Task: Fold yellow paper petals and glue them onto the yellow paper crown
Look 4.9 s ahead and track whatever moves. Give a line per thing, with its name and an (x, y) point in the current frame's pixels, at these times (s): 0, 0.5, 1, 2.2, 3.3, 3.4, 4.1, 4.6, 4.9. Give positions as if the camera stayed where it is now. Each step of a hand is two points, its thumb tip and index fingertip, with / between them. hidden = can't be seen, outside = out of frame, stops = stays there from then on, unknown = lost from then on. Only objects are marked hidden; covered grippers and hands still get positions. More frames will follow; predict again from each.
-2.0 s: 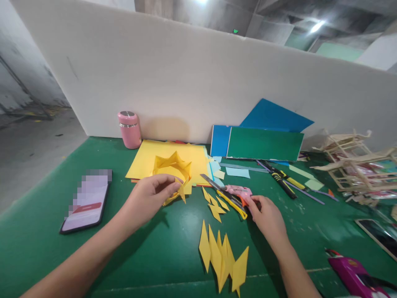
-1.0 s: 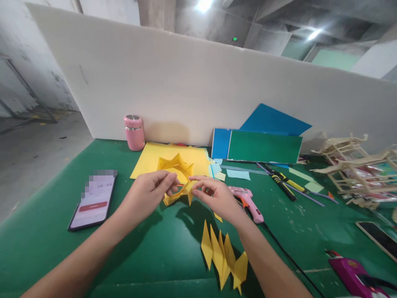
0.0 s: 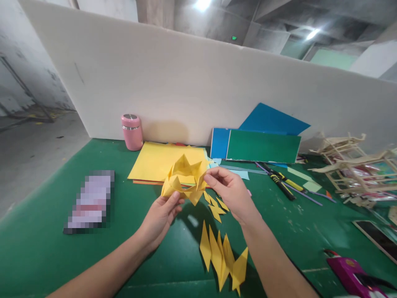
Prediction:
yellow paper crown: (185, 179) (192, 187) stops
left hand: (182, 191)/(181, 191) (187, 194)/(184, 194) (186, 194)/(184, 194) (185, 194)/(185, 197) (187, 194)/(187, 199) stops
right hand: (203, 176)/(202, 179) (200, 180)/(198, 184) (195, 184)/(196, 190) (194, 184)/(195, 191) (195, 183)/(192, 188) (195, 183)/(193, 188) (194, 183)/(193, 191) stops

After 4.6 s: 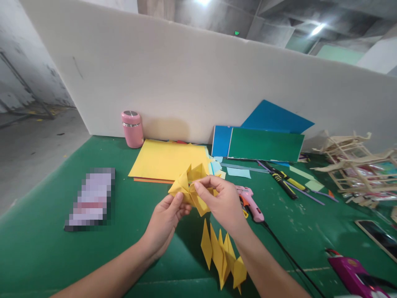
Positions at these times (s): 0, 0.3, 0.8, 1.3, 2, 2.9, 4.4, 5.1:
yellow paper crown: (192, 187) (192, 187) (192, 184) (192, 184) (185, 167) (180, 164) (188, 172) (188, 172)
pink hot glue gun: (249, 201) (249, 201) (249, 201) (249, 201) (249, 201) (245, 196) (257, 193) (243, 206)
folded yellow paper petal: (206, 243) (206, 243) (206, 243) (206, 243) (206, 243) (206, 243) (206, 235) (185, 200)
left hand: (188, 192)/(188, 197) (187, 193)/(188, 198) (188, 191)/(188, 197) (188, 193)/(190, 196) (172, 177)/(172, 180) (163, 183)/(165, 178) (213, 250)/(218, 247) (189, 198)/(190, 198)
right hand: (196, 182)/(194, 190) (195, 182)/(194, 191) (194, 194)/(189, 180) (194, 193)/(193, 175) (219, 177)/(229, 157) (253, 207)/(248, 204) (249, 206)/(249, 203) (231, 216)/(224, 212)

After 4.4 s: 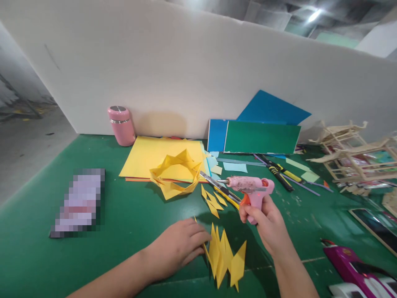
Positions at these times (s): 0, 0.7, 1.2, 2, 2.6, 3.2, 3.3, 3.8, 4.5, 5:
pink hot glue gun: (253, 190) (238, 204) (229, 210) (231, 208) (232, 208) (234, 209) (234, 209) (251, 186) (242, 187) (228, 200)
folded yellow paper petal: (202, 236) (177, 201) (176, 201) (173, 200) (173, 198) (172, 198) (173, 197) (173, 194) (171, 176) (177, 184)
left hand: (208, 250)/(214, 246) (182, 199)/(184, 198) (184, 198)/(184, 194) (181, 196)/(178, 192) (180, 195)/(176, 192) (178, 193)/(174, 189) (178, 193)/(174, 190) (176, 191)/(167, 186) (172, 165)/(172, 174) (180, 176)/(177, 188)
right hand: (245, 203)/(245, 199) (226, 214)/(219, 211) (221, 218)/(211, 209) (222, 215)/(209, 206) (222, 214)/(210, 205) (225, 214)/(213, 203) (225, 213)/(214, 203) (248, 194)/(254, 193) (245, 190)/(248, 196) (219, 210)/(219, 210)

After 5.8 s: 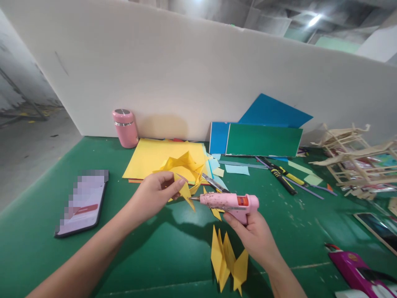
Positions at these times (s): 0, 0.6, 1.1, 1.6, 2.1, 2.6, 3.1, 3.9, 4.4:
yellow paper crown: (184, 171) (184, 171) (184, 171) (184, 171) (184, 171) (184, 171) (184, 171) (174, 176) (174, 177)
pink hot glue gun: (233, 204) (249, 188) (240, 192) (239, 200) stops
folded yellow paper petal: (185, 190) (179, 182) (166, 175) (171, 179) (177, 181) (171, 175) stops
left hand: (187, 180)/(178, 195) (179, 173)/(177, 184) (166, 163)/(168, 169) (170, 169)/(166, 165) (177, 176)/(177, 176) (160, 183)/(160, 167) unknown
right hand: (223, 210)/(217, 204) (241, 197)/(245, 189) (244, 195)/(243, 205) (228, 191)/(224, 195) (181, 178)/(179, 177) (183, 173)/(181, 176) (187, 170)/(186, 173) (178, 175)/(177, 178) (176, 178)/(173, 182)

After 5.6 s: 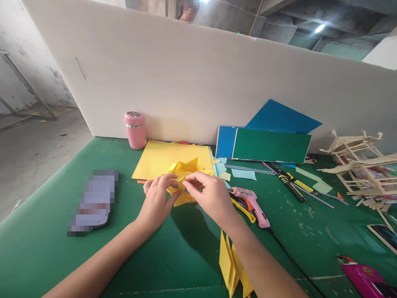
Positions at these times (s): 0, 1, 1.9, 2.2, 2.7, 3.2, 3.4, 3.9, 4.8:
right hand: (186, 183)/(183, 185) (185, 190)/(181, 180) (187, 192)/(181, 174) (187, 193)/(181, 173) (187, 193)/(181, 171) (188, 194)/(181, 173) (188, 193)/(182, 172) (188, 194)/(179, 172) (187, 194)/(182, 169)

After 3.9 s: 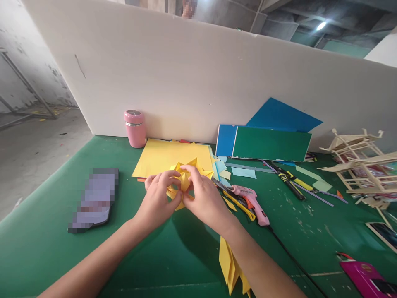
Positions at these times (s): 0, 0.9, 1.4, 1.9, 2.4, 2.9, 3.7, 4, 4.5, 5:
pink hot glue gun: (251, 201) (251, 201) (251, 201) (251, 201) (251, 201) (252, 199) (250, 201) (257, 198) (249, 203) (244, 205)
folded yellow paper petal: (184, 181) (184, 183) (183, 187) (182, 188) (174, 175) stops
folded yellow paper petal: (224, 257) (224, 257) (224, 257) (224, 257) (224, 257) (225, 251) (194, 204) (202, 210) (196, 208) (187, 194)
left hand: (177, 190)/(180, 180) (178, 191)/(181, 180) (176, 192)/(182, 180) (172, 192)/(181, 174) (156, 176)/(160, 164) outside/(239, 273) (191, 193)/(195, 193) (199, 205)/(197, 201) (189, 200)/(190, 202) (185, 195)/(179, 183)
right hand: (188, 192)/(179, 170) (187, 192)/(182, 167) (189, 194)/(180, 167) (233, 193)/(223, 176) (254, 199)/(249, 204) (249, 208)/(248, 203) (243, 214)/(240, 213) (245, 203)/(241, 210) (236, 210)/(238, 224) (231, 214)/(229, 221)

